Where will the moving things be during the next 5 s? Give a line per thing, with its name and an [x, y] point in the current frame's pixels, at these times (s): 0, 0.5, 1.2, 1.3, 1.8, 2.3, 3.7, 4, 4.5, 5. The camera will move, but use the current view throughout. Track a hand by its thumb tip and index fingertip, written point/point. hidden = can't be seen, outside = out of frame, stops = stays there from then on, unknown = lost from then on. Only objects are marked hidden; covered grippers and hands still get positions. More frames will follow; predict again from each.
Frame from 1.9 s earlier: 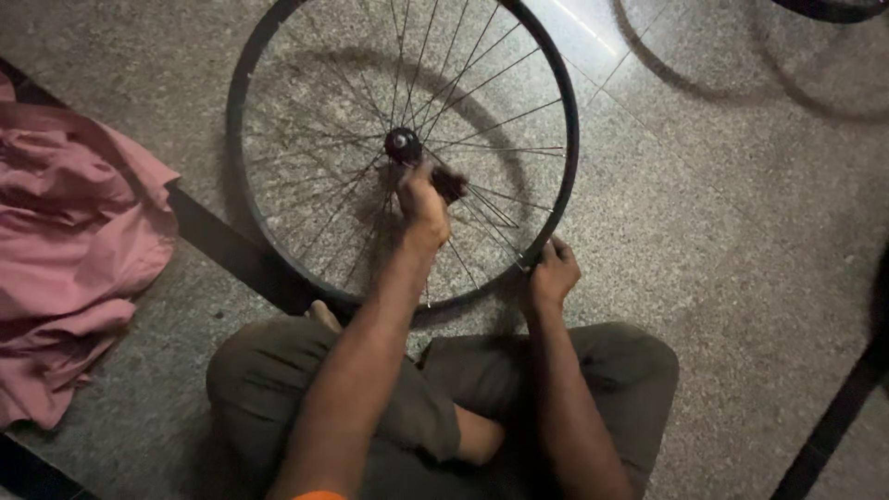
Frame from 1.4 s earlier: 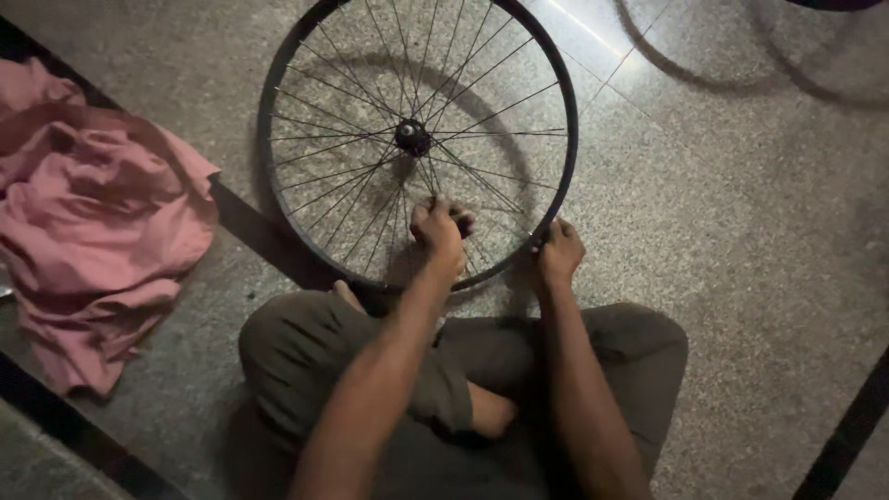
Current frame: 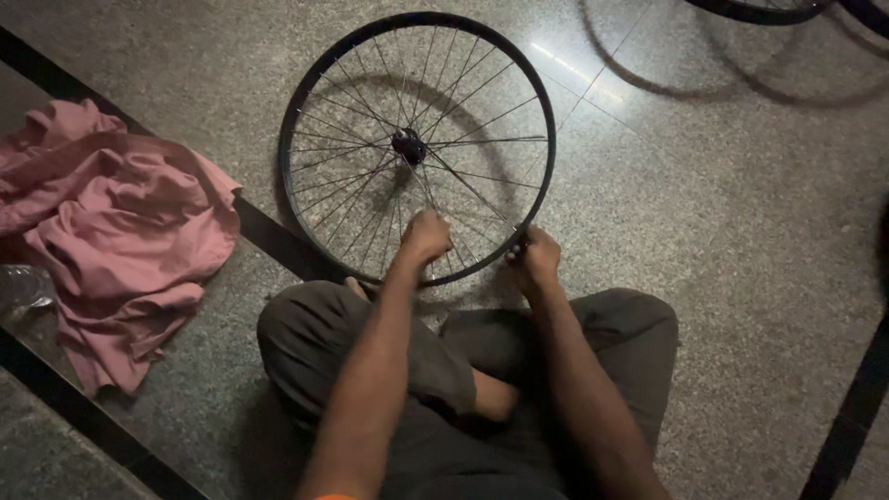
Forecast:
black spoked bicycle wheel: [413, 147] [425, 150] [401, 155] [402, 155] [406, 158] [398, 161] [397, 157] [403, 156] [406, 160] [408, 162]
left hand: [449, 229]/[439, 229] [477, 253]/[472, 258] [483, 241]/[473, 233] [483, 242]/[473, 234] [486, 245]/[475, 241] [483, 237]/[470, 232] [489, 245]/[476, 249] [493, 247]/[473, 261] [485, 253]/[481, 256] [468, 256]/[457, 235]
right hand: [527, 225]/[520, 233] [548, 232]/[543, 221] [503, 266]/[503, 258] [499, 268]/[500, 259] [495, 269]/[499, 264] [489, 266]/[496, 261] [520, 253]/[521, 251] [555, 250]/[553, 240] [556, 243]/[552, 236] [541, 239]/[542, 235]

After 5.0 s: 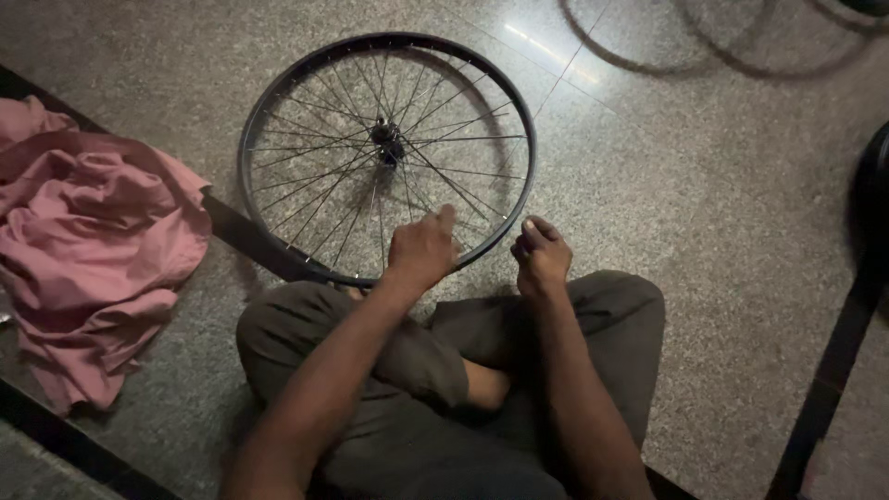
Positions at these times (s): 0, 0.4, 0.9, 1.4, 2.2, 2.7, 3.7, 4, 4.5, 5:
black spoked bicycle wheel: [388, 150] [386, 150] [385, 157] [385, 159] [384, 160] [384, 163] [390, 153] [384, 154] [382, 159] [379, 169]
left hand: [454, 243]/[442, 222] [471, 238]/[465, 233] [483, 238]/[477, 250] [485, 238]/[480, 251] [481, 240]/[479, 251] [480, 244]/[476, 258] [482, 238]/[464, 246] [476, 238]/[463, 246] [450, 253]/[444, 254] [429, 181]/[400, 180]
right hand: [527, 223]/[528, 218] [509, 228]/[510, 225] [495, 258]/[496, 252] [483, 264]/[483, 261] [484, 258]/[492, 251] [480, 261]/[484, 255] [535, 241]/[532, 231] [550, 233]/[542, 229] [554, 227]/[555, 222] [513, 240]/[515, 239]

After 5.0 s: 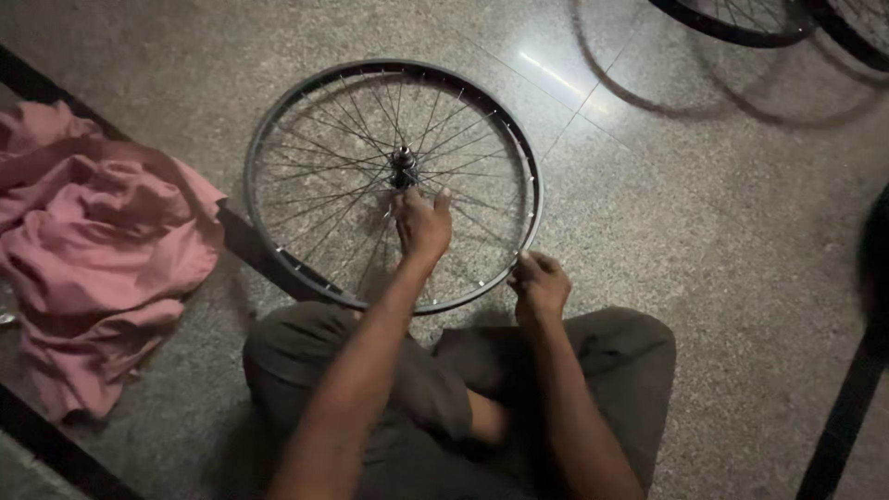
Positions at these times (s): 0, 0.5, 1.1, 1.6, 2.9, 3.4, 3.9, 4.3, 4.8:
black spoked bicycle wheel: [399, 176] [390, 170] [389, 163] [398, 163] [406, 166] [406, 158] [397, 161] [395, 162] [391, 166]
left hand: [447, 192]/[419, 189] [438, 210]/[432, 215] [420, 186]/[426, 191] [433, 256]/[421, 248] [483, 250]/[477, 243] [479, 245]/[470, 232] [489, 241]/[480, 250] [490, 244]/[484, 250] [486, 242]/[471, 249]
right hand: [524, 256]/[526, 255] [508, 265]/[506, 267] [502, 261]/[504, 261] [520, 245]/[517, 250] [491, 276]/[496, 270] [489, 267]/[496, 262] [490, 262]/[492, 256] [494, 258]/[493, 258] [528, 259]/[525, 254]

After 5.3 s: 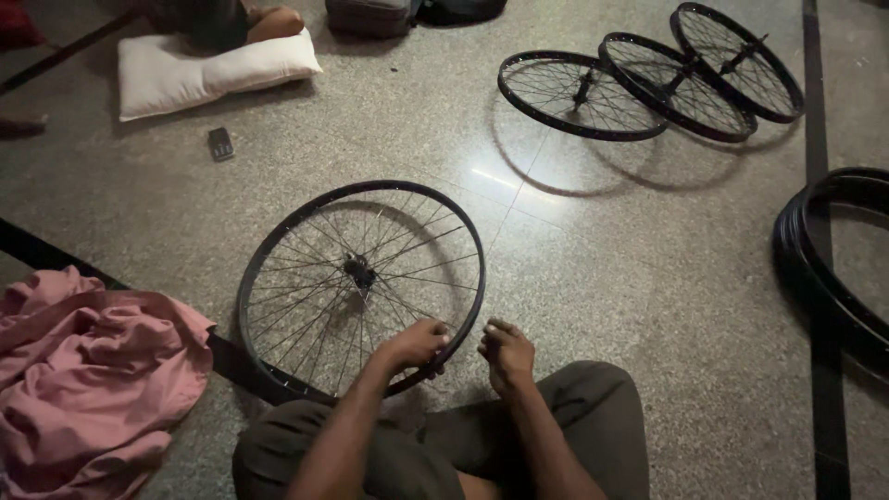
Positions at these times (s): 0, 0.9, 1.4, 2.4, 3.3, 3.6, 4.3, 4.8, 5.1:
left hand: [448, 335]/[444, 348] [449, 347]/[444, 342] [457, 335]/[444, 332] [458, 335]/[456, 343] [459, 325]/[458, 336] [457, 324]/[458, 333] [455, 324]/[447, 331] [441, 315]/[435, 318] [455, 328]/[451, 336]
right hand: [492, 326]/[490, 320] [475, 332]/[476, 333] [475, 336]/[474, 333] [462, 347]/[468, 340] [466, 342]/[468, 338] [464, 341]/[467, 338] [462, 340]/[462, 336] stops

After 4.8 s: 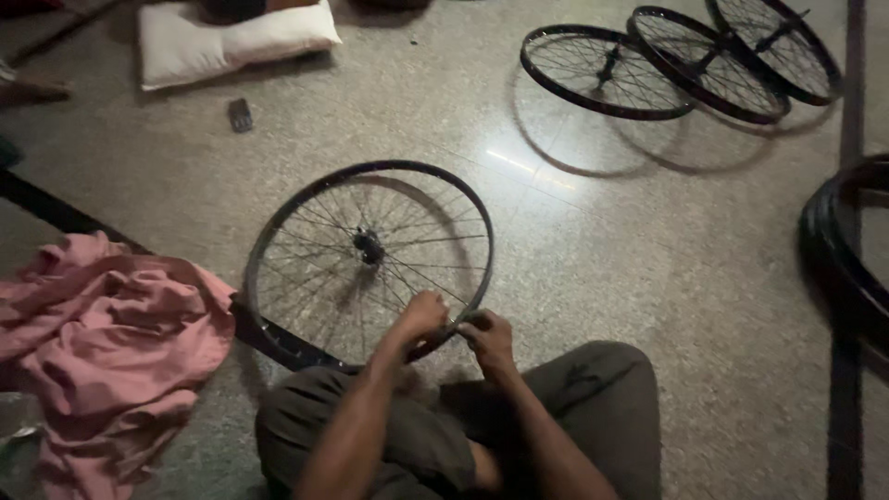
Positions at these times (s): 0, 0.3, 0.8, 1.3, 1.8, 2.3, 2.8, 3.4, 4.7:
black spoked bicycle wheel: [369, 253] [368, 262] [370, 264] [375, 257] [374, 261] [382, 268] [377, 272] [375, 268] [369, 260]
left hand: [448, 306]/[441, 309] [461, 319]/[457, 327] [461, 319]/[453, 329] [460, 315]/[453, 325] [456, 324]/[448, 332] [455, 344]/[439, 343] [420, 264]/[401, 274] [407, 288]/[408, 293] [452, 313]/[443, 308]
right hand: [460, 327]/[462, 325] [461, 331]/[463, 327] [466, 334]/[467, 329] [510, 315]/[510, 308] [522, 309]/[519, 298] [522, 300]/[522, 301] [496, 312]/[498, 319] [490, 316]/[492, 320] [475, 327]/[477, 328]

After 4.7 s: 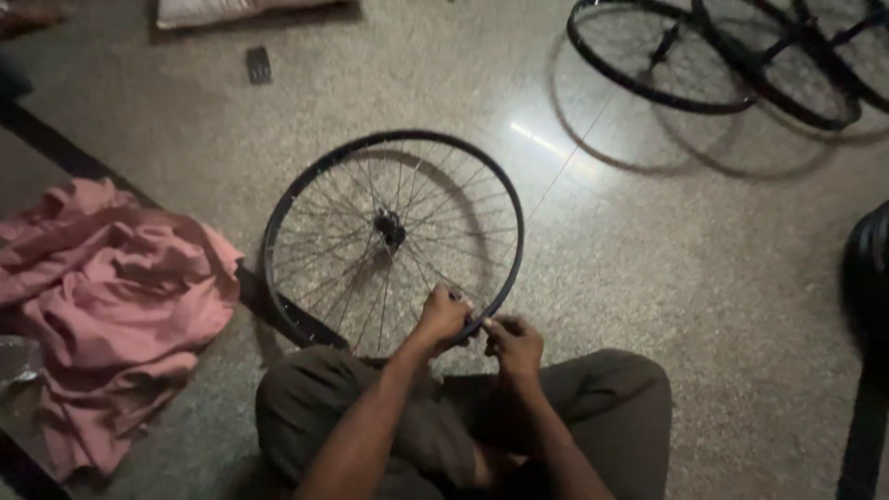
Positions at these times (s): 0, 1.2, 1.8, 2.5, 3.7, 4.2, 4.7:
left hand: [470, 303]/[460, 296] [474, 309]/[467, 304] [467, 309]/[462, 303] [476, 306]/[475, 304] [487, 304]/[475, 317] [469, 301]/[462, 310] [477, 307]/[474, 313]
right hand: [490, 321]/[492, 322] [486, 332]/[485, 327] [476, 332]/[479, 326] [481, 319]/[483, 315] stops

